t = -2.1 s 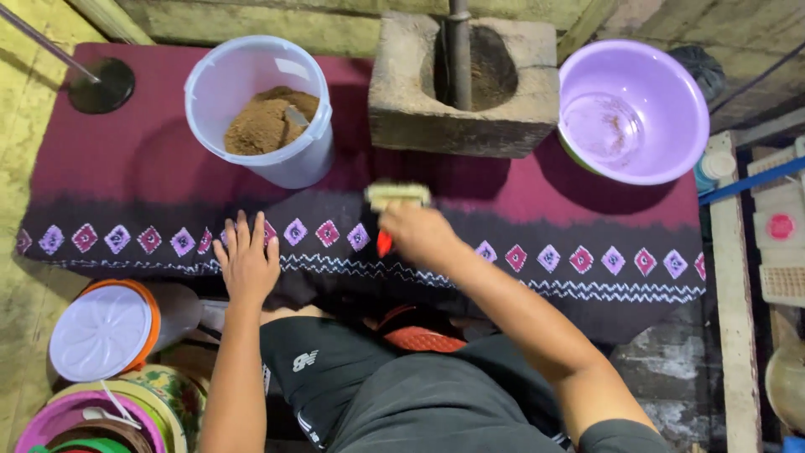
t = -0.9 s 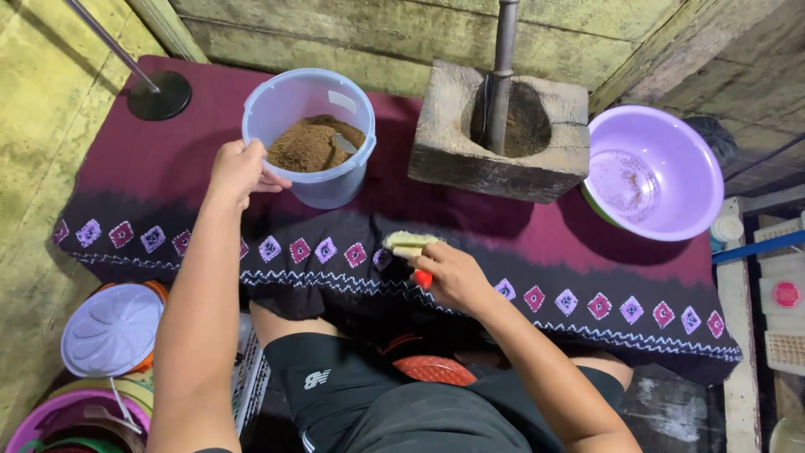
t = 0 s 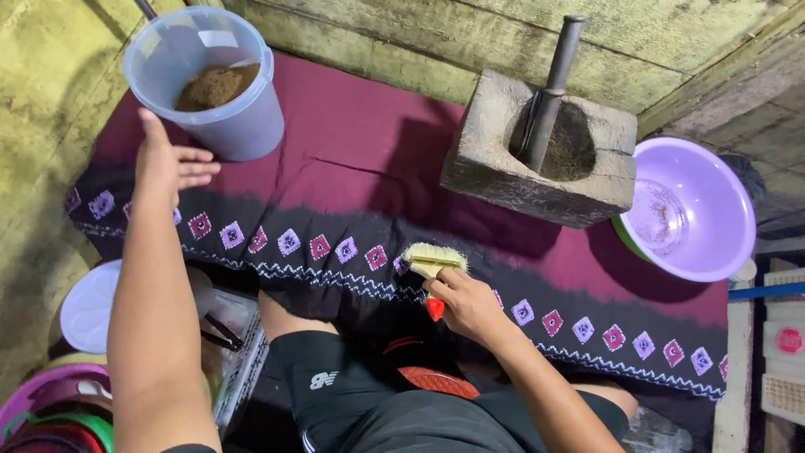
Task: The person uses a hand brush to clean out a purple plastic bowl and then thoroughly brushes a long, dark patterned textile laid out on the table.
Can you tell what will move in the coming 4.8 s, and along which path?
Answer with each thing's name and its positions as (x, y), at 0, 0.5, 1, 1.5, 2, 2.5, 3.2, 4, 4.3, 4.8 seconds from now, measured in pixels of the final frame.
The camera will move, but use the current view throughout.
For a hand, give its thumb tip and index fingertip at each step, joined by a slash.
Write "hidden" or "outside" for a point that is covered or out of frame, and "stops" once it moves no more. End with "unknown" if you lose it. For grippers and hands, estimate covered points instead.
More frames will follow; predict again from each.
wide paintbrush with red-tipped handle: (434, 272) (374, 180) (338, 176) (367, 114) (376, 127) (395, 62) (414, 213) (331, 239) (345, 233) (199, 251)
left hand: (141, 111)/(192, 137) (189, 222)/(164, 201) (247, 222)/(238, 201) (310, 240)/(292, 207) (309, 238)/(291, 206) (311, 241)/(291, 205) (316, 260)/(295, 226) (352, 261)/(330, 216) (350, 232)/(350, 226) (187, 253)/(189, 244)
right hand: (447, 295)/(428, 288) (376, 195)/(382, 190) (350, 196)/(346, 186) (367, 85)/(372, 96) (379, 105)/(388, 110) (374, 67)/(417, 83) (412, 242)/(408, 228) (333, 231)/(338, 226) (381, 228)/(382, 207) (401, 254)/(407, 221)

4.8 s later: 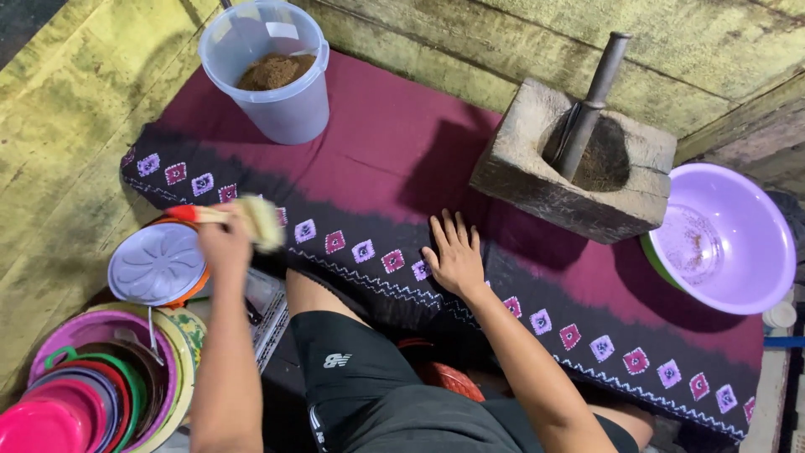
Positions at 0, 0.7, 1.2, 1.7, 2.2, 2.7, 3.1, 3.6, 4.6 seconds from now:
wide paintbrush with red-tipped handle: (239, 220) (167, 171) (310, 185) (358, 160) (410, 88) (415, 51) (442, 199) (497, 231) (612, 271)
left hand: (228, 220)/(230, 213) (166, 164)/(161, 166) (304, 178)/(304, 176) (357, 153)/(353, 150) (415, 81)/(422, 77) (415, 52)/(411, 51) (450, 214)/(459, 195) (357, 210)/(348, 182) (471, 280)/(474, 247)
right hand: (423, 249)/(433, 218) (406, 280)/(405, 247) (410, 306)/(399, 268) (423, 319)/(409, 298) (432, 316)/(415, 305) (439, 315)/(418, 303) (427, 227)/(449, 203) (506, 233)/(507, 224) (630, 271)/(633, 271)

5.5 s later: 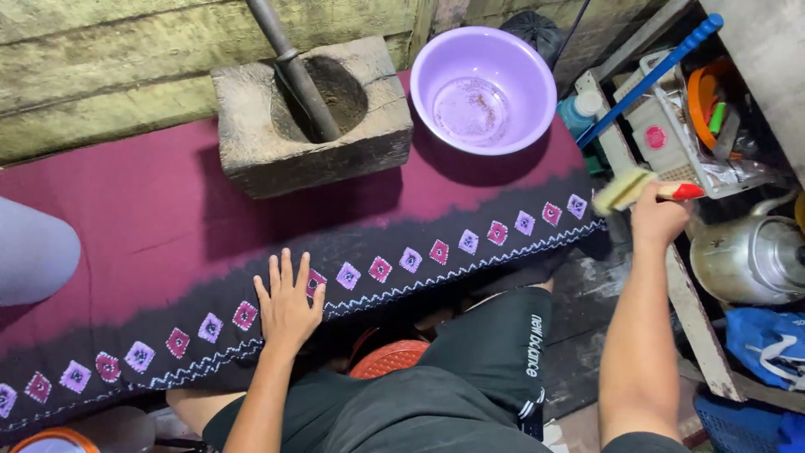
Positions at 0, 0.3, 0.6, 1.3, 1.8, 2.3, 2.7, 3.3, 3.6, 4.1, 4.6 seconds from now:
wide paintbrush with red-tipped handle: (638, 190) (487, 190) (569, 156) (574, 207) (439, 216) (467, 197) (384, 306) (279, 267) (230, 376) (143, 377) (122, 363)
left hand: (320, 287)/(305, 254) (320, 286)/(304, 256) (319, 285)/(304, 255) (319, 290)/(305, 260) (324, 317)/(313, 283) (286, 306)/(283, 286) (232, 320)/(214, 301) (147, 353)/(120, 339) (132, 371)/(110, 358) (24, 408)/(2, 400) (24, 416)/outside
right hand: (659, 183)/(674, 191) (496, 185)/(502, 191) (583, 150)/(586, 150) (579, 196)/(592, 202) (446, 241)/(435, 219) (463, 213)/(463, 203) (396, 319)/(387, 313) (294, 296)/(278, 287) (251, 388)/(239, 388) (172, 388)/(162, 384) (138, 372)/(132, 367)

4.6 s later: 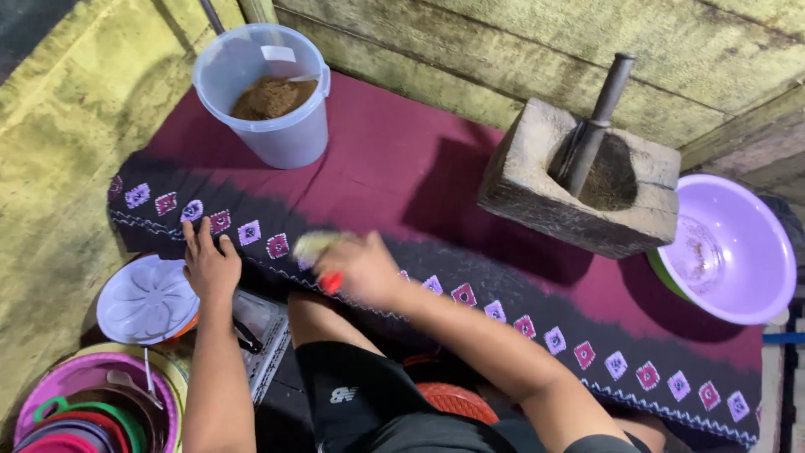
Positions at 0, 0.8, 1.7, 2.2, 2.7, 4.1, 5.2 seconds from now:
wide paintbrush with red-tipped handle: (323, 257) (476, 340) (542, 344) (618, 332) (714, 370) (582, 289) (690, 272)
left hand: (223, 240)/(205, 220) (384, 243)/(382, 223) (405, 263)/(403, 235) (370, 242)/(384, 243) (458, 274)/(461, 247) (455, 276)/(458, 247) (505, 130)/(506, 127)
right hand: (327, 271)/(327, 265) (466, 365)/(470, 357) (550, 361)/(561, 370) (626, 325)/(622, 321) (736, 376)/(733, 387) (598, 286)/(595, 287) (702, 214)/(685, 206)

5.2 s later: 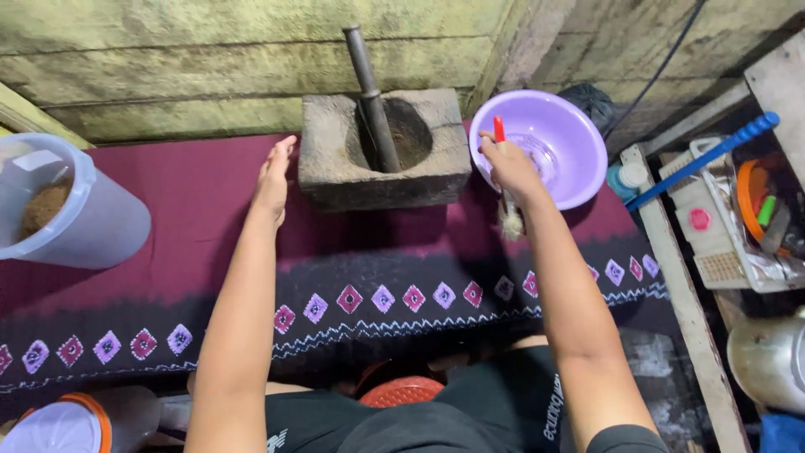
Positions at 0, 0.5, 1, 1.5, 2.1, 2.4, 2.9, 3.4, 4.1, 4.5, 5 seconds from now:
wide paintbrush with red-tipped handle: (506, 189) (487, 190) (510, 138) (342, 108) (363, 123) (365, 129) (389, 100) (403, 121) (397, 135) (437, 118) (435, 120)
left hand: (279, 142)/(291, 136) (306, 136)/(301, 136) (293, 171)/(297, 160) (300, 164)/(298, 145) (298, 164)/(297, 140) (298, 163)/(297, 140) (296, 161)/(299, 140) (300, 163)/(300, 139) (299, 162)/(298, 137) (300, 162)/(299, 139) (299, 195)/(297, 194)
right hand: (485, 138)/(479, 135) (461, 134)/(463, 148) (530, 101)/(518, 112) (342, 91)/(344, 93) (357, 111)/(361, 105) (348, 111)/(363, 116) (379, 102)/(378, 95) (390, 125)/(404, 116) (390, 137)/(395, 136) (442, 111)/(437, 103) (454, 133)/(438, 121)

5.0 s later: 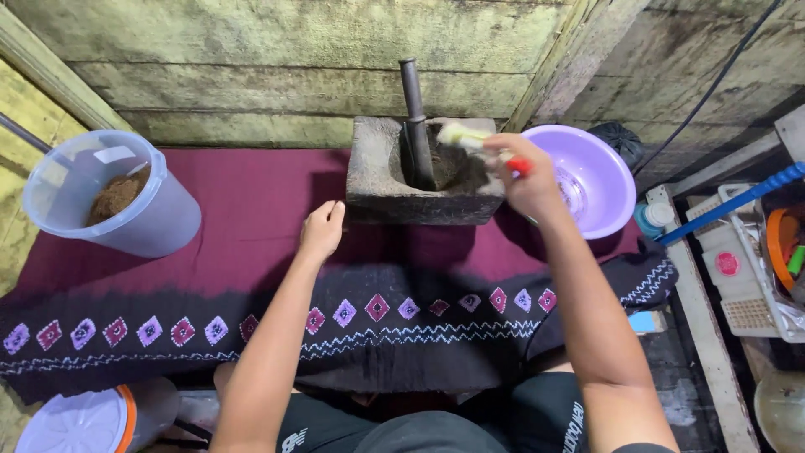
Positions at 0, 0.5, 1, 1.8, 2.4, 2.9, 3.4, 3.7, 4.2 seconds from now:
wide paintbrush with red-tipped handle: (478, 145) (409, 151) (374, 145) (367, 154) stops
purple plastic bowl: (570, 182) (570, 182) (570, 182) (570, 182) (572, 180) (613, 232) (625, 254) (634, 258) (634, 258)
left hand: (345, 204)/(341, 203) (399, 193)/(396, 169) (351, 172)/(354, 167) (472, 300)/(483, 297) (489, 277)/(493, 262) (509, 338)/(524, 306) (478, 318)/(491, 291) (342, 258)/(350, 257) (238, 218)/(260, 196)
right hand: (497, 157)/(483, 146) (412, 181)/(398, 158) (556, 231)/(546, 216) (686, 330)/(684, 319) (625, 204)/(640, 211) (673, 275)/(683, 271) (688, 297)/(701, 289) (665, 242)/(689, 223) (464, 158)/(460, 140)

